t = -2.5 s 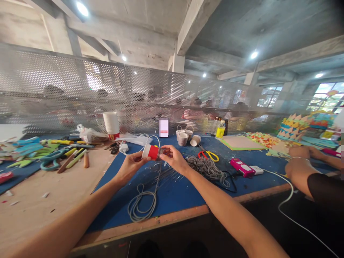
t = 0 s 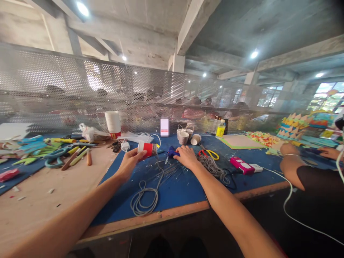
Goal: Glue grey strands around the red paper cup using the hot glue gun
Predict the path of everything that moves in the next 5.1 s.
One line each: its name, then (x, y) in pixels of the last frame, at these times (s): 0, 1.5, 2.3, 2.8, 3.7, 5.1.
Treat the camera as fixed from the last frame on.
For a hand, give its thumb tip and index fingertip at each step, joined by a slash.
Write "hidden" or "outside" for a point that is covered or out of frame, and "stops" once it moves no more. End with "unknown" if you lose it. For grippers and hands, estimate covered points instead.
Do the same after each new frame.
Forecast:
blue hot glue gun: (173, 152) (165, 150) stops
right hand: (174, 156)/(177, 152) (159, 156)/(162, 155) (160, 156)/(164, 155) stops

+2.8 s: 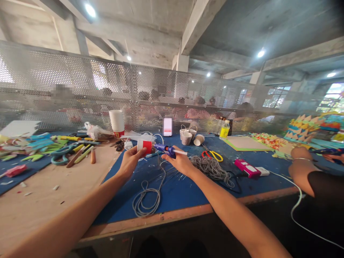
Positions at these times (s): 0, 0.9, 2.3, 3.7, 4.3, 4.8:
right hand: (162, 156)/(167, 155) (163, 156)/(168, 156) (162, 158)/(167, 158) (171, 149)/(175, 148) (178, 155)/(178, 148) (178, 154)/(178, 148)

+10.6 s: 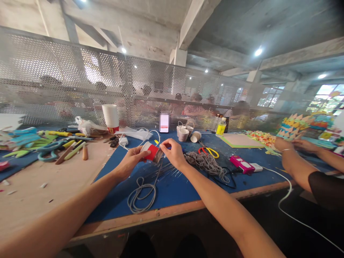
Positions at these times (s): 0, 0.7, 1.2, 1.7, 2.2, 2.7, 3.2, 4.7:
right hand: (161, 145)/(162, 147) (161, 146)/(162, 148) (161, 146)/(162, 149) (160, 147)/(161, 149) (159, 148)/(161, 150) (159, 147)/(161, 148) (159, 146)/(160, 148) (160, 152)/(156, 148)

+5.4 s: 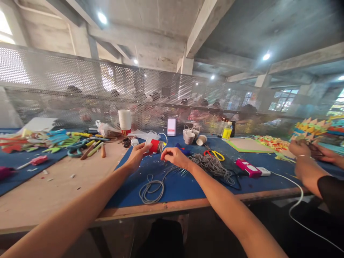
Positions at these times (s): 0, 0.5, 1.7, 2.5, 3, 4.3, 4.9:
blue hot glue gun: (183, 150) (183, 150) (176, 142) (173, 142) stops
right hand: (166, 158)/(162, 160) (182, 143)/(181, 144) (172, 147)/(172, 145) (168, 148)/(169, 149) stops

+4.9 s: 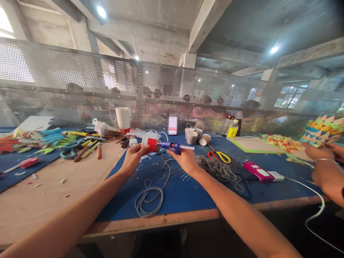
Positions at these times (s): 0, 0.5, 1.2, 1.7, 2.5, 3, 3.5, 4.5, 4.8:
red and white paper cup: (150, 145) (151, 145) (152, 145) (152, 146) (152, 145) (152, 144) (154, 145) (162, 156) (163, 156)
blue hot glue gun: (173, 147) (173, 146) (174, 146) (175, 146) (178, 144) (180, 149) hidden hidden hidden
left hand: (151, 145)/(154, 143) (150, 146)/(154, 144) (151, 145)/(154, 144) (151, 147)/(155, 144) (150, 145)/(154, 144) (151, 145)/(154, 145) (152, 146)/(156, 146) (162, 155)/(165, 156) (161, 156)/(165, 157)
right hand: (168, 151)/(171, 149) (169, 150)/(172, 147) (169, 150)/(172, 147) (170, 149)/(173, 148) (174, 146)/(178, 145) (184, 154)/(185, 149) (169, 154)/(167, 148) (172, 145)/(172, 147) (173, 145)/(173, 148)

